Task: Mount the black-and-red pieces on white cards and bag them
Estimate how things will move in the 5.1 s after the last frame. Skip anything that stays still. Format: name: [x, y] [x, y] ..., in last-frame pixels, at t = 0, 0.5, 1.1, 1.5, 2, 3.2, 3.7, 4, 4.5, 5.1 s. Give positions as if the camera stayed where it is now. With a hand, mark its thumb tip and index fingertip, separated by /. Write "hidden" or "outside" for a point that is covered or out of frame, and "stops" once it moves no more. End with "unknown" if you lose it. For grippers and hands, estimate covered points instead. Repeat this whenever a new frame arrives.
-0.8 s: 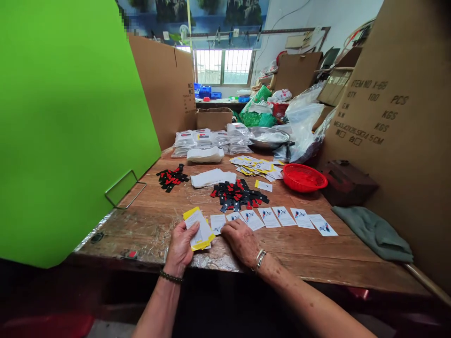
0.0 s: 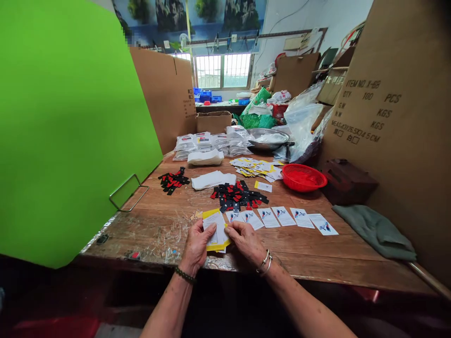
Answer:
stack of white and yellow cards: [215, 231] [231, 229] [278, 247] [272, 243] [272, 244] [271, 239] [273, 240] [271, 237] [274, 239] [269, 241]
white printed card: hidden [279, 230] [309, 240] hidden hidden [347, 247] stops
white printed card: hidden hidden hidden hidden hidden hidden [284, 233] [333, 237] [322, 244] [322, 244]
left hand: [220, 225]/[217, 219] [234, 224]/[229, 215] [286, 242]/[280, 232] [282, 238]/[275, 231] [279, 238]/[273, 231] [280, 233]/[270, 224] [280, 232]/[270, 223] [277, 230]/[268, 221] [277, 231]/[267, 224] [278, 235]/[264, 227]
right hand: [225, 228]/[226, 236] [286, 221]/[289, 230] [314, 230]/[317, 237] [355, 233]/[346, 233] [333, 219]/[326, 222] [283, 240]/[287, 249] [287, 236]/[297, 249] [329, 236]/[324, 236] [374, 226]/[367, 227] [282, 239]/[294, 250]

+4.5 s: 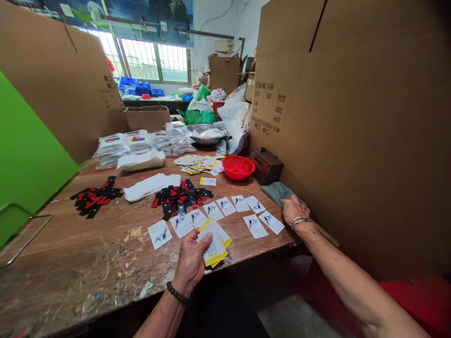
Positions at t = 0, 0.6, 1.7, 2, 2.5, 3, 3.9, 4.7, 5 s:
stack of white and yellow cards: [214, 242] [210, 247] [198, 248] [192, 251] [174, 261] [172, 261] [139, 279] hidden hidden
white printed card: hidden [222, 232] [234, 233] stops
white printed card: hidden hidden [226, 230] [214, 234] [215, 239] [217, 244] stops
white printed card: hidden hidden hidden hidden [217, 235] [211, 242] [201, 255] stops
left hand: [215, 234]/[209, 228] [215, 239]/[206, 233] [197, 241]/[191, 233] [190, 241]/[184, 234] [177, 247]/[173, 239] [170, 250]/[167, 243] [137, 265]/[141, 259] [149, 256]/[153, 246] [149, 249]/[156, 243]
right hand: [285, 202]/[282, 203] [222, 240]/[233, 245] [230, 227]/[232, 233] [218, 242]/[212, 241] [216, 232]/[219, 239] [187, 254]/[188, 260] [175, 275]/[171, 277] [160, 276]/[151, 280] [144, 283]/[144, 279]

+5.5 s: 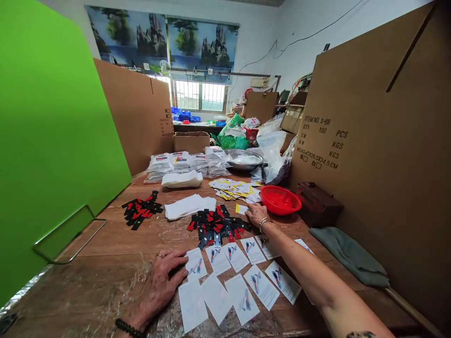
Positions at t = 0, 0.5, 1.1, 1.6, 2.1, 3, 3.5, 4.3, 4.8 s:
white card with yellow edge: [242, 209] [244, 210] [195, 266] [152, 332] outside stops
left hand: [186, 268]/[189, 260] [185, 269]/[189, 261] [189, 260]/[185, 258] [185, 273]/[193, 270] [188, 259]/[191, 260] [194, 288]/[198, 291] [206, 244]/[207, 251] [192, 276]/[196, 278] [194, 269]/[200, 264]
right hand: [248, 212]/[246, 209] [249, 214]/[250, 213] [204, 266]/[206, 253] [175, 309]/[165, 311] [179, 329]/[170, 307] [231, 285]/[219, 277] [221, 239]/[214, 233] [220, 269]/[215, 270] [237, 232]/[232, 223]

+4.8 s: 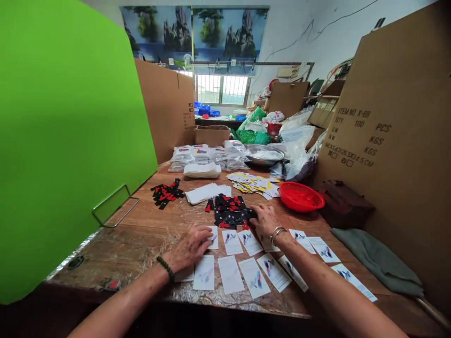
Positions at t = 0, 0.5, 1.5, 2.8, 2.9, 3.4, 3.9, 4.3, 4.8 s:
black-and-red piece: hidden hidden [302, 231] [327, 244] stops
black-and-red piece: hidden hidden hidden hidden [260, 209] [269, 196] [336, 233] [356, 272] hidden
black-and-red piece: hidden hidden hidden hidden hidden hidden [296, 230] [304, 251] [295, 261]
black-and-red piece: hidden hidden hidden hidden hidden hidden [284, 235] [290, 254] [292, 266]
left hand: [211, 242]/[216, 240] [233, 213]/[233, 211] [246, 209]/[240, 206] unknown
right hand: [252, 220]/[247, 211] [253, 207]/[253, 207] [304, 235]/[310, 238] [275, 213]/[273, 215] [262, 211]/[262, 213] [267, 201]/[272, 207] [332, 240]/[339, 244] [363, 278]/[366, 279] [332, 255]/[333, 258]

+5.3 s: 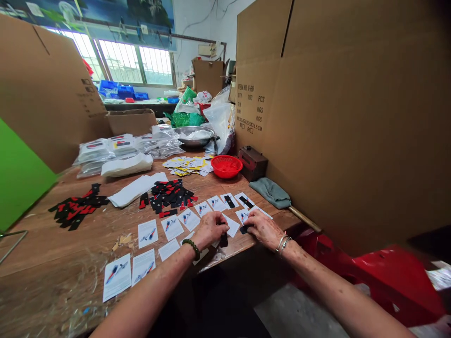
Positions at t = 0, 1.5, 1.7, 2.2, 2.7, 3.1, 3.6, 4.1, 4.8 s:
black-and-red piece: [223, 239] [227, 230] stops
black-and-red piece: hidden hidden hidden [214, 195] hidden hidden hidden [214, 211] [214, 211]
black-and-red piece: hidden hidden hidden hidden [187, 190] [198, 207] [200, 213] stops
black-and-red piece: hidden hidden hidden hidden hidden hidden hidden [207, 228] [209, 239]
left hand: [229, 229]/[226, 227] [185, 207]/[184, 203] [188, 206]/[186, 200] [188, 205]/[188, 194] [187, 191]/[187, 190] [187, 202]/[193, 203] [189, 195]/[193, 194] [177, 208]/[180, 208] [173, 206]/[178, 206]
right hand: [250, 228]/[243, 227] [196, 198]/[193, 197] [189, 196]/[187, 194] [215, 196]/[217, 197] [196, 195]/[194, 193] [203, 207]/[200, 210] [196, 194]/[192, 192] [217, 230]/[210, 232] [197, 222]/[195, 223]

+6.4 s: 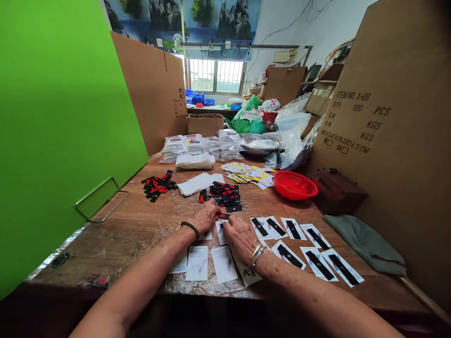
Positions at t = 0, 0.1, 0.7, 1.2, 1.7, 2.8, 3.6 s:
black-and-red piece: hidden hidden [245, 231] [248, 270] stops
black-and-red piece: hidden hidden hidden hidden hidden [181, 233] [176, 258]
left hand: [218, 215]/[221, 218] [218, 214]/[221, 216] [219, 217]/[224, 214] [213, 209]/[217, 208] [220, 205]/[222, 196] [187, 228]/[183, 222] [179, 245]/[177, 242]
right hand: [231, 230]/[226, 231] [225, 236]/[223, 238] [253, 229]/[248, 231] [246, 233]/[242, 236] [241, 210]/[243, 209] [206, 234]/[203, 238] [202, 201]/[202, 194]

